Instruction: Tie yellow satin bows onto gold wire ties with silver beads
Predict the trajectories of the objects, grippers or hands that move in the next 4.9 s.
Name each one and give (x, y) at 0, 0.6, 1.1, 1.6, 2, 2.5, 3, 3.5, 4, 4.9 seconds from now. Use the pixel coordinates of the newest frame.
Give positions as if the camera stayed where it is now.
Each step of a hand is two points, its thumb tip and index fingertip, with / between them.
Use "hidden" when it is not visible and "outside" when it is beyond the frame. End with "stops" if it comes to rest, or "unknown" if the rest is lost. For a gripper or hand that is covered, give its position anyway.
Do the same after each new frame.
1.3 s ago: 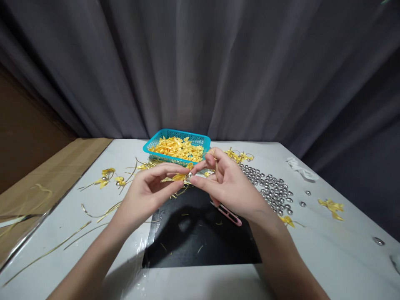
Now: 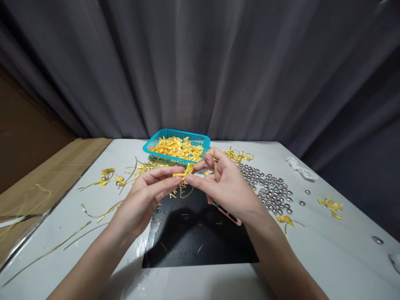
yellow satin bow with silver bead: (187, 172) (185, 175) (184, 171) (184, 173) (172, 172) (164, 200) (181, 191) (183, 189) (182, 190) (185, 186)
left hand: (185, 178)/(182, 169) (187, 178)/(188, 180) (183, 172)/(184, 168) (186, 178)/(183, 179) (172, 175)/(171, 175) (162, 195)/(170, 194) (179, 206)/(177, 183) (180, 192)/(181, 187) (181, 191)/(181, 189) (183, 188)/(182, 188)
right hand: (183, 179)/(207, 166) (186, 181)/(209, 166) (187, 176)/(206, 164) (187, 176)/(207, 167) (239, 145)/(249, 161) (220, 154)/(227, 165) (192, 197)/(196, 189) (177, 204)/(184, 201) (179, 204)/(194, 212) (248, 156)/(244, 182)

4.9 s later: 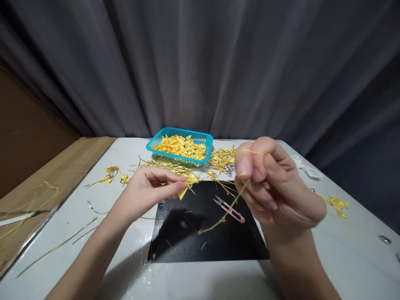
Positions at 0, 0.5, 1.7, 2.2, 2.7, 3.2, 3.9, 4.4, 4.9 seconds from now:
yellow satin bow with silver bead: (190, 182) (190, 185) (195, 190) (188, 173) (187, 180) (186, 181) (190, 189) (186, 196) (186, 193)
bent gold wire tie: (234, 203) (264, 195) hidden hidden hidden hidden hidden hidden hidden
left hand: (188, 185)/(187, 185) (190, 188)/(192, 186) (196, 188)/(195, 191) (187, 173)/(186, 175) (186, 179)/(185, 180) (188, 185)/(188, 182) (191, 196)/(191, 189) (187, 197)/(186, 194) (180, 192)/(182, 194)
right hand: (256, 151)/(250, 178) (286, 135)/(300, 162) (236, 156)/(235, 161) (185, 187)/(188, 188) (186, 185)/(192, 190) (183, 189)/(188, 193) (196, 173)/(194, 176) (190, 175)/(188, 174) (177, 169)/(180, 166)

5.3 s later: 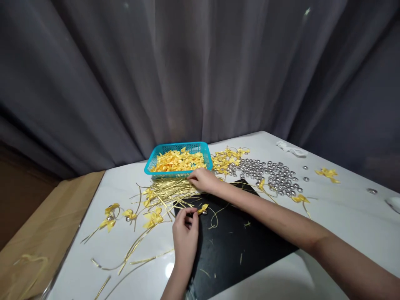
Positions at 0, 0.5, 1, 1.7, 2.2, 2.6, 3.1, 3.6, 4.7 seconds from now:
gold wire tie: hidden (193, 197) (219, 223) (220, 237) (214, 228) (215, 227) (215, 225) (216, 221) (218, 232)
left hand: (196, 211)/(197, 211) (197, 208)/(199, 204) (208, 216)/(213, 220) (211, 216)/(219, 217) (212, 219)/(220, 219) (213, 220)/(211, 229) (205, 226)/(207, 211) (205, 213)/(204, 221) (213, 229)/(210, 239)
right hand: (187, 182)/(189, 179) (205, 178)/(202, 178) (234, 227)/(229, 227) (233, 254)/(223, 247) (223, 240)/(213, 239) (219, 242)/(210, 244) (224, 222)/(214, 226) (225, 213)/(222, 217) (221, 225)/(225, 229)

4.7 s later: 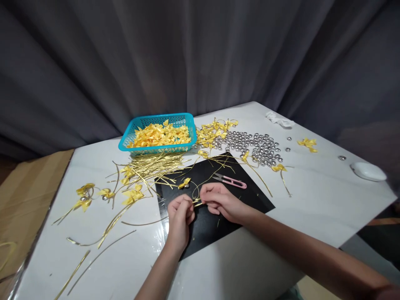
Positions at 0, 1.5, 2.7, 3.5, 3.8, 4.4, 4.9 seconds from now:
gold wire tie: (197, 203) (195, 206) (199, 202) (196, 192) (192, 191) (192, 191) (189, 195)
left hand: (192, 201)/(188, 211) (192, 202)/(188, 213) (198, 199)/(198, 209) (183, 187)/(184, 186) (181, 185)/(182, 186) (182, 187)/(184, 186) (187, 189)/(188, 188)
right hand: (199, 197)/(204, 200) (195, 203)/(197, 208) (197, 200)/(201, 202) (199, 193)/(203, 193) (195, 190)/(196, 191) (193, 189)/(198, 190) (187, 192)/(192, 193)

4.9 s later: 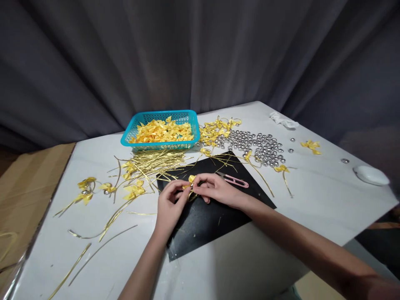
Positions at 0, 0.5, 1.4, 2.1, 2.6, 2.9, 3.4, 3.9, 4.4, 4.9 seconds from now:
yellow satin bow with silver bead: (191, 181) (191, 182) (188, 184) (192, 185) (190, 187) (191, 190) (191, 192) (192, 187) (189, 185) (192, 190)
right hand: (191, 190)/(195, 191) (190, 190)/(194, 191) (198, 188)/(198, 191) (196, 184)/(195, 186) (197, 186)/(196, 188) (196, 189)/(196, 191) (197, 188)/(196, 190) (206, 191)/(208, 193) (200, 191)/(203, 192) (197, 188)/(197, 192)

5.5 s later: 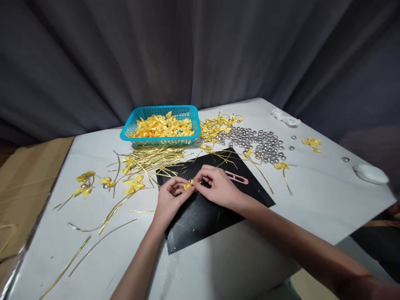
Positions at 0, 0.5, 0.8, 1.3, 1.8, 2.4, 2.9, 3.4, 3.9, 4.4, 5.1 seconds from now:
yellow satin bow with silver bead: (189, 185) (188, 186) (187, 186) (189, 187) (188, 187) (189, 184) (194, 187) (199, 182) stops
gold wire tie: (194, 192) (193, 192) (194, 192) (194, 191) (196, 194) (196, 192) (201, 195) (199, 188) (194, 187) (203, 190) (201, 191)
left hand: (195, 187)/(189, 186) (195, 188)/(189, 186) (194, 188)/(189, 186) (192, 187)/(189, 187) (197, 190)/(190, 188) (195, 187)/(188, 186) (201, 189)/(192, 180) (193, 190)/(186, 183) (189, 184)/(185, 180) (204, 193)/(202, 196) (203, 191)/(202, 194)
right hand: (196, 183)/(195, 186) (196, 185)/(195, 188) (194, 184)/(195, 188) (192, 184)/(194, 185) (193, 186)/(194, 187) (195, 191)/(199, 182) (203, 196)/(204, 193) (204, 186)/(205, 185) (204, 178)/(201, 175) (203, 187)/(203, 186) (201, 191)/(203, 191)

